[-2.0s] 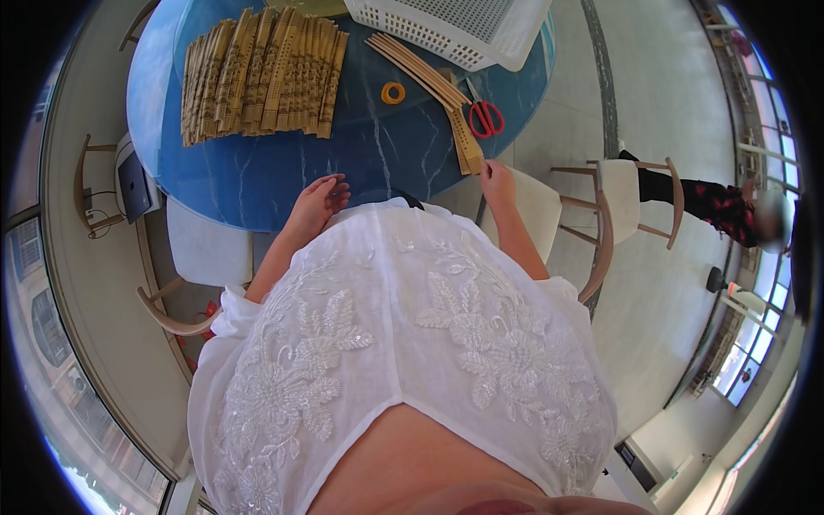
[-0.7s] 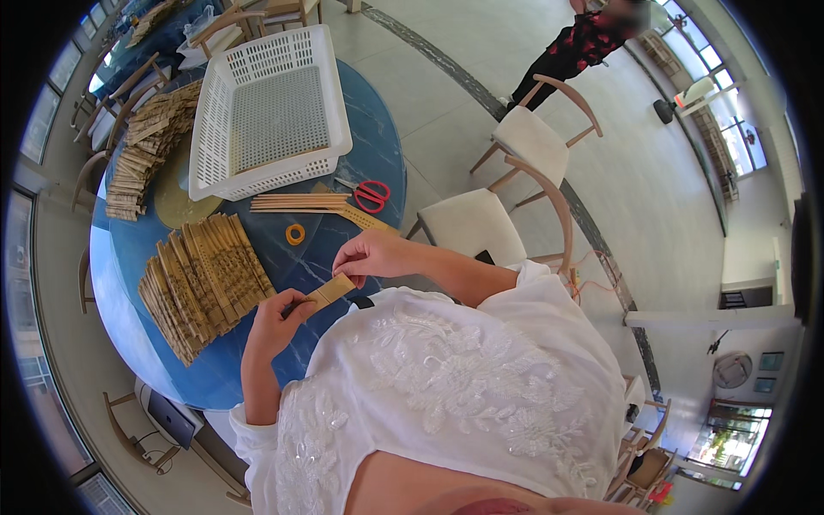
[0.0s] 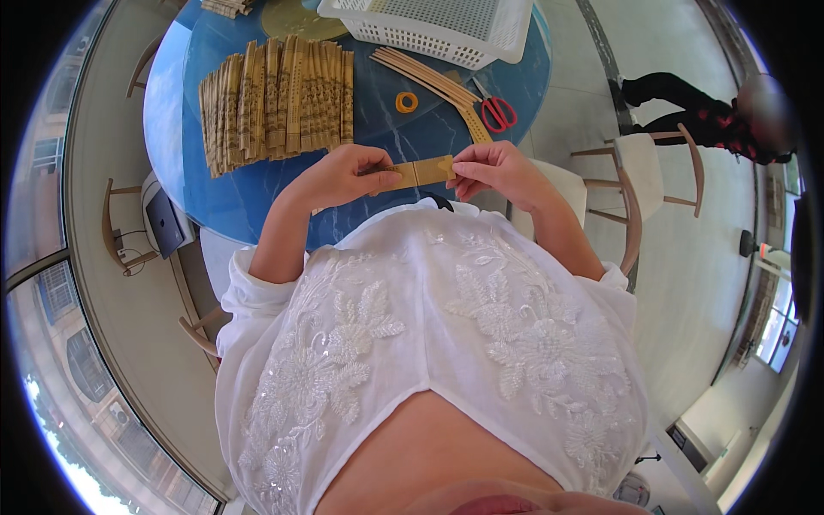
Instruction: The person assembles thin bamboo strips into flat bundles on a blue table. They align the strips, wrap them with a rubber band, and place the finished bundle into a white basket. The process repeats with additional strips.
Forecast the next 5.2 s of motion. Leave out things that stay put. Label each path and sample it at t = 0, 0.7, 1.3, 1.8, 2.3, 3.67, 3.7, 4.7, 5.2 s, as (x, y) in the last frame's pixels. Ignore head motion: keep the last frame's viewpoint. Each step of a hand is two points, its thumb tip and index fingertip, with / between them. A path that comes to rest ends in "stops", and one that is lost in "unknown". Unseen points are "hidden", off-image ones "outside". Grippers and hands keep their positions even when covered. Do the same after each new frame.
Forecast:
printed brown paper sleeve: (402, 175) (397, 182) (388, 166) (392, 157) (390, 158) (379, 162) (379, 163) (370, 168) (364, 178)
thin bamboo strip: hidden hidden hidden hidden hidden (430, 78) (430, 78) (482, 106) (471, 109)
left hand: (398, 182)/(390, 185) (411, 185)/(418, 174) (404, 166)/(408, 155) (404, 162)/(405, 149) (405, 155)/(408, 143) (387, 155)/(387, 149) (386, 155)/(386, 149) (376, 154)/(378, 149) (371, 163)/(374, 158)
right hand: (457, 165)/(449, 169) (425, 167)/(423, 176) (413, 150)/(410, 158) (414, 135)/(413, 144) (420, 142)/(415, 149) (471, 101)/(475, 99) (471, 101)/(474, 100) (573, 74)/(564, 71) (554, 68)/(544, 66)

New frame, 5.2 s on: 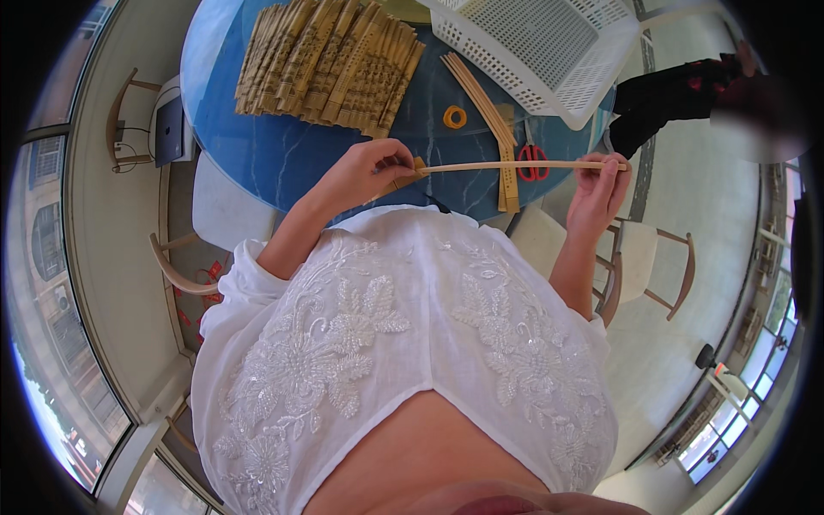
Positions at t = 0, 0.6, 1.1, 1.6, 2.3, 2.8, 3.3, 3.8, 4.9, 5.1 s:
printed brown paper sleeve: (391, 184) (382, 198) (385, 182) (379, 182) (371, 187) (374, 184) (367, 179) (369, 179) (376, 188) (379, 189)
thin bamboo strip: (521, 164) (486, 159) (454, 159) (452, 170) hidden hidden hidden hidden hidden hidden
thin bamboo strip: hidden hidden hidden hidden hidden (486, 100) (490, 94) (520, 141) (447, 157) (431, 164)
left hand: (405, 172)/(410, 168) (412, 179)/(415, 177) (398, 167)/(399, 172) (403, 171)/(402, 173) (401, 177)/(399, 178) (386, 173)/(386, 177) (379, 166)/(379, 171) (381, 162)/(383, 168) (389, 175)/(389, 178) (393, 175)/(394, 179)
right hand: (614, 164)/(606, 157) (547, 140)/(538, 137) (520, 144)/(512, 140) (475, 166)/(465, 162) (447, 182)/(440, 176) (523, 145)/(528, 148) (526, 135)/(523, 135) (624, 157)/(616, 150) (490, 141)/(486, 140) (442, 161)/(440, 161)

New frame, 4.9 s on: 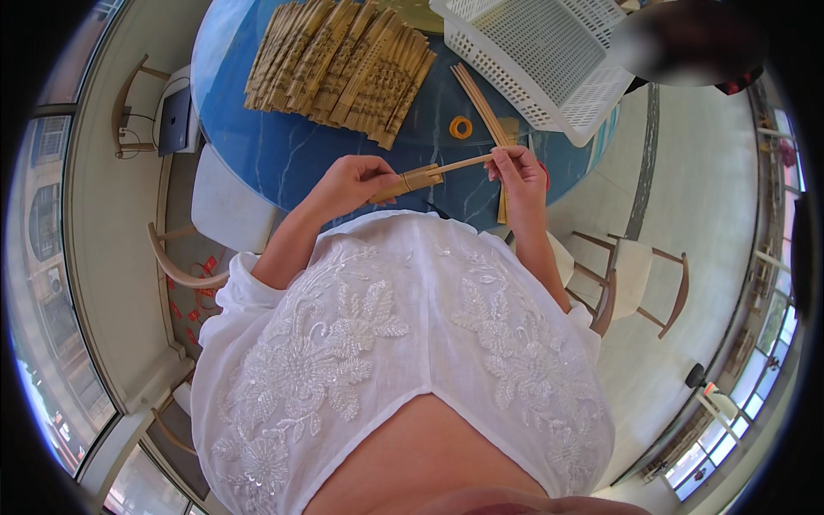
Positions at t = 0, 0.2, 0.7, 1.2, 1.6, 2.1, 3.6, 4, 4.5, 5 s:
printed brown paper sleeve: (381, 192) (384, 193) (390, 198) (391, 203) (366, 226) (399, 192) (321, 56) (338, 57) stops
thin bamboo strip: (453, 166) (437, 172) (444, 180) (445, 186) hidden hidden hidden hidden hidden hidden
thin bamboo strip: hidden hidden hidden hidden hidden hidden (485, 113) (485, 113) (494, 110) (448, 161)
left hand: (395, 180)/(395, 183) (399, 180)/(399, 185) (406, 185)/(406, 189) (405, 189)/(406, 193) (418, 198)/(416, 202) (379, 197)/(381, 196) (316, 112)/(311, 110) (314, 119)/(308, 122) (388, 147)/(388, 147) (439, 143)/(448, 137)
right hand: (496, 153)/(491, 152) (448, 169)/(446, 170) (461, 176)/(444, 173) (460, 180)/(445, 181) (428, 207)/(420, 208) (481, 173)/(471, 171) (511, 161)/(522, 154) (506, 157)/(508, 156) (520, 154)/(520, 154) (490, 209)/(487, 204)

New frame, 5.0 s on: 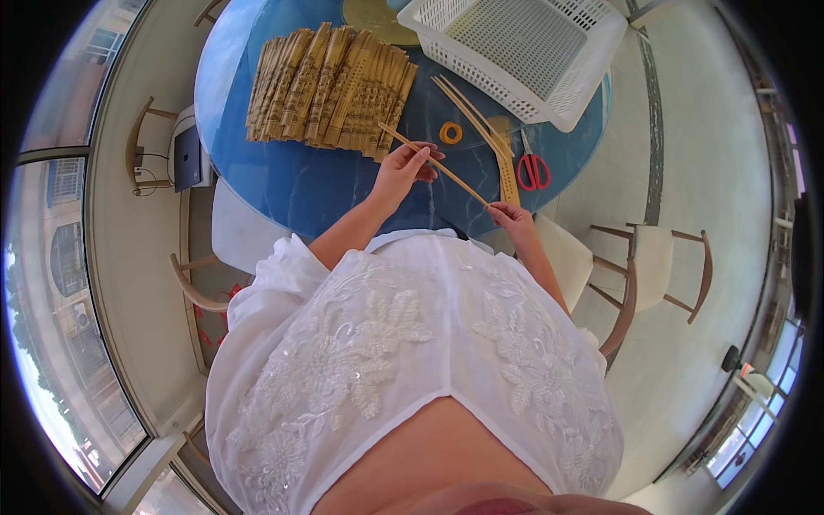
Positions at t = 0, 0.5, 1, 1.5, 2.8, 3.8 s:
thin bamboo strip: (439, 166) (491, 210) (502, 188) (509, 173) hidden hidden
printed brown paper sleeve: (507, 179) (507, 179) (507, 179) (507, 182) (413, 211) (415, 229)
left hand: (425, 150)/(434, 143) (474, 216)/(478, 207) (444, 211)/(446, 205) (433, 209)/(433, 203) (426, 222)/(432, 188) (430, 230)/(445, 215)
right hand: (489, 209)/(486, 204) (514, 201)/(507, 204) (526, 176)/(533, 182) (510, 211)/(517, 214) (466, 208)/(464, 193) (456, 223)/(457, 220)

